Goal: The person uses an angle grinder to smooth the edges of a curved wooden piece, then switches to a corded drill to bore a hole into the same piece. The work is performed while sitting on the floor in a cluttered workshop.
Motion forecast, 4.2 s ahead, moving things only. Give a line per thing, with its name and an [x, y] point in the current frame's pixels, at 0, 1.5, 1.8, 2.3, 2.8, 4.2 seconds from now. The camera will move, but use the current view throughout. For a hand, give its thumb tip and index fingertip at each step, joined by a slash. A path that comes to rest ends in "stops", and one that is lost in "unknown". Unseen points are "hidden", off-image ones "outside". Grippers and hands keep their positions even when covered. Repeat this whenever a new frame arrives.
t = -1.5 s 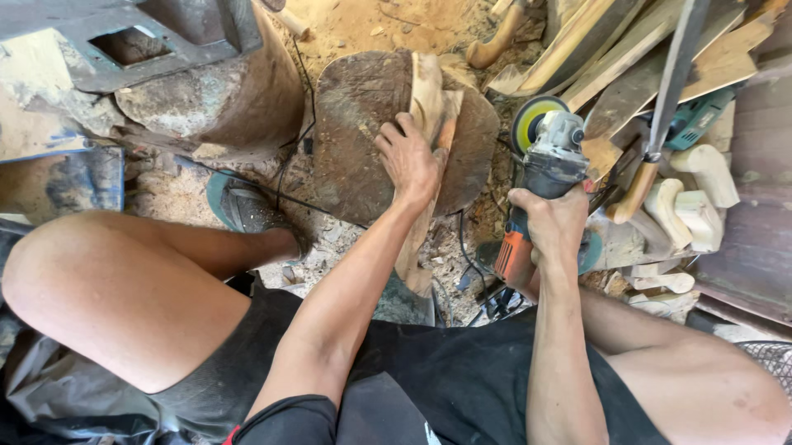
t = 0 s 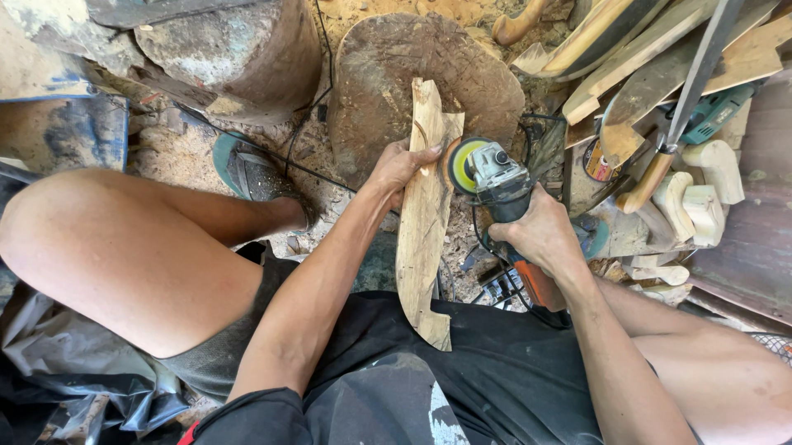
orange and black angle grinder: [510, 210] [505, 212] [503, 213] [504, 211] [531, 210] [504, 218]
right hand: [495, 231]/[517, 200] [491, 236]/[516, 203] [490, 234]/[515, 204] [489, 231]/[515, 199] [513, 231]/[537, 204] [491, 239]/[519, 207]

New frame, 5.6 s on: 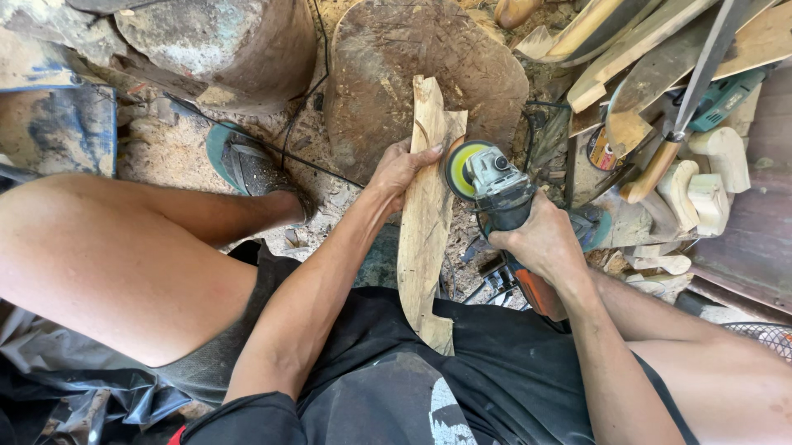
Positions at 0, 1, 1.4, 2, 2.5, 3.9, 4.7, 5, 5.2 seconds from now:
orange and black angle grinder: [510, 214] [518, 211] [507, 209] [527, 206] [508, 215] [509, 206] [516, 216] [512, 214] [529, 205]
right hand: [496, 238]/[519, 211] [501, 231]/[526, 205] [492, 227]/[517, 203] [508, 228]/[531, 195] [493, 235]/[519, 205] [493, 226]/[520, 200] [495, 243]/[523, 210] [493, 241]/[517, 208] [508, 226]/[536, 203]

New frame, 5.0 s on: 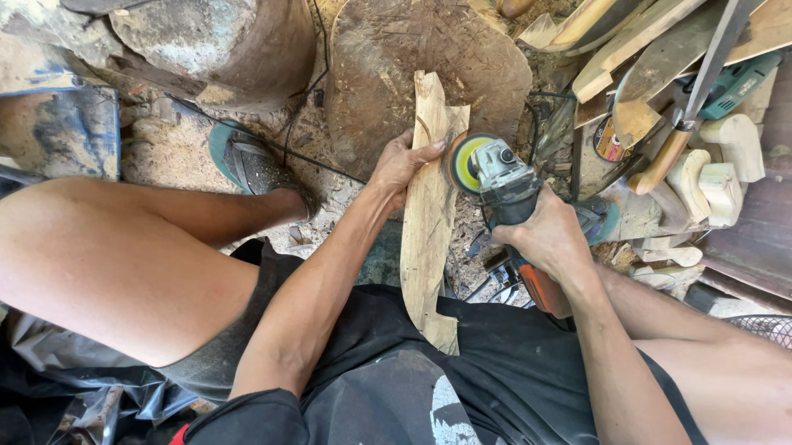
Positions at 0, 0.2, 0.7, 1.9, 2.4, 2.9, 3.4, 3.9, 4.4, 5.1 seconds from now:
orange and black angle grinder: [516, 208] [533, 199] [513, 205] [531, 198] [512, 210] [515, 203] [520, 202] [537, 195] [548, 197] [510, 204]
left hand: [441, 145]/[435, 131] [441, 144]/[434, 131] [442, 145]/[437, 134] [442, 145]/[434, 132] [442, 145]/[433, 131] [440, 145]/[434, 131] [442, 145]/[434, 132] [435, 147]/[418, 133] [423, 136]/[441, 128] [437, 140]/[428, 127]
right hand: [497, 236]/[521, 202] [512, 221]/[541, 196] [498, 228]/[520, 207] [511, 224]/[538, 198] [499, 233]/[523, 198] [500, 227]/[522, 199] [502, 227]/[528, 203] [513, 220]/[537, 192] [523, 216]/[543, 196] [493, 225]/[520, 196]

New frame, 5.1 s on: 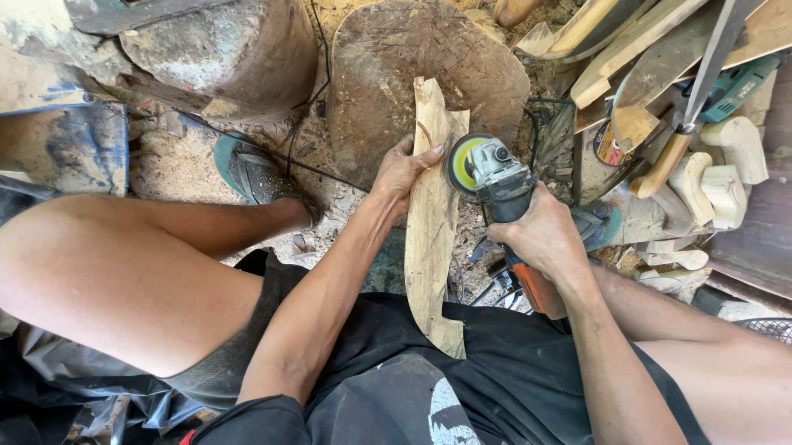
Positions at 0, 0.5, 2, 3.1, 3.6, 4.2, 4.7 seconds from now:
curved wooden piece: [431, 218] [429, 219] [416, 211] [418, 208] [418, 210] stops
orange and black angle grinder: [511, 210] [550, 196] [509, 205] [506, 209] [503, 207] [512, 202] [551, 200]
left hand: [438, 148]/[429, 135] [432, 137]/[418, 136] [419, 130]/[421, 123] [420, 131]/[421, 126] [421, 131]/[424, 126] [419, 134]/[424, 130] [407, 129]/[421, 125]
right hand: [495, 232]/[521, 202] [521, 211]/[548, 186] [492, 228]/[519, 197] [486, 232]/[515, 198] [487, 232]/[514, 198] [489, 227]/[519, 195] [522, 215]/[540, 195]

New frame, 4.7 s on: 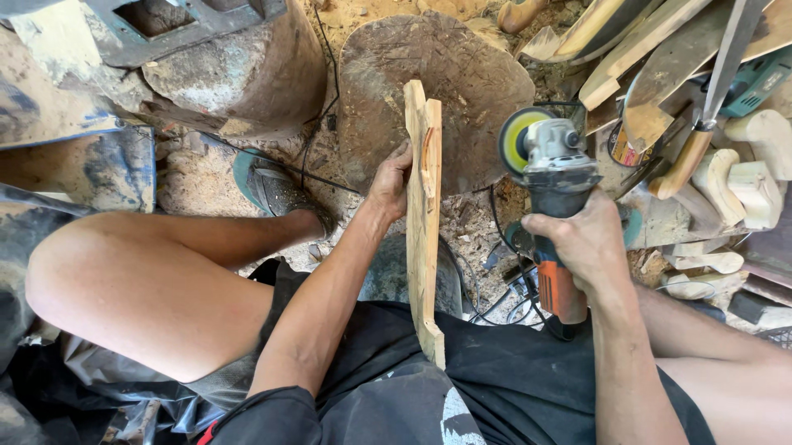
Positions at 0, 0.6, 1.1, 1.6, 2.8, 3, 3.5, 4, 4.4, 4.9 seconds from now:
curved wooden piece: [423, 222] [425, 223] [428, 221] [427, 220] [428, 221] [429, 219] [448, 93] [453, 123] stops
orange and black angle grinder: [557, 204] [524, 223] [513, 219] [526, 208] [511, 214] [549, 203] [627, 189] [635, 192] [589, 185] [585, 190]
left hand: [413, 138]/[428, 134] [427, 145]/[436, 139] [430, 149]/[434, 135] [431, 148]/[433, 136] [430, 147]/[433, 138] [423, 132]/[433, 131] [389, 16]/[398, 8] [403, 164]/[398, 160] [534, 287]/[519, 227] [529, 295]/[522, 219]
right hand: [528, 221]/[546, 199] [502, 244]/[530, 211] [497, 247]/[524, 213] [507, 234]/[538, 205] [492, 234]/[525, 206] [520, 220]/[549, 192] [600, 187]/[621, 173] [615, 184]/[635, 172] [580, 181]/[581, 171] [582, 181]/[571, 161]

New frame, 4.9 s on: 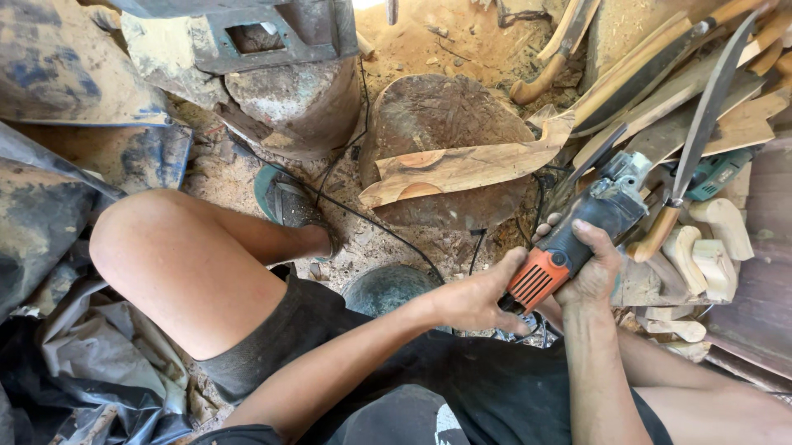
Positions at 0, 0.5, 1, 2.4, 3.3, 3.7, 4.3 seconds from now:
curved wooden piece: [470, 167] [470, 167] [438, 127] [427, 102] stops
orange and black angle grinder: [582, 232] [561, 234] [539, 180] [535, 205] [534, 57] [494, 54] [506, 56]
left hand: [527, 320]/[525, 252] [451, 196]/[453, 170] [425, 189]/[389, 166] [461, 255]/[445, 234] [441, 135]/[421, 106] [439, 135]/[422, 105] [434, 130]/[410, 98]
right hand: [579, 225]/[570, 209] [557, 224]/[548, 224] [543, 177]/[520, 179] [514, 218]/[523, 215] [515, 77]/[531, 73] [488, 80]/[502, 68] [522, 145]/[517, 132]

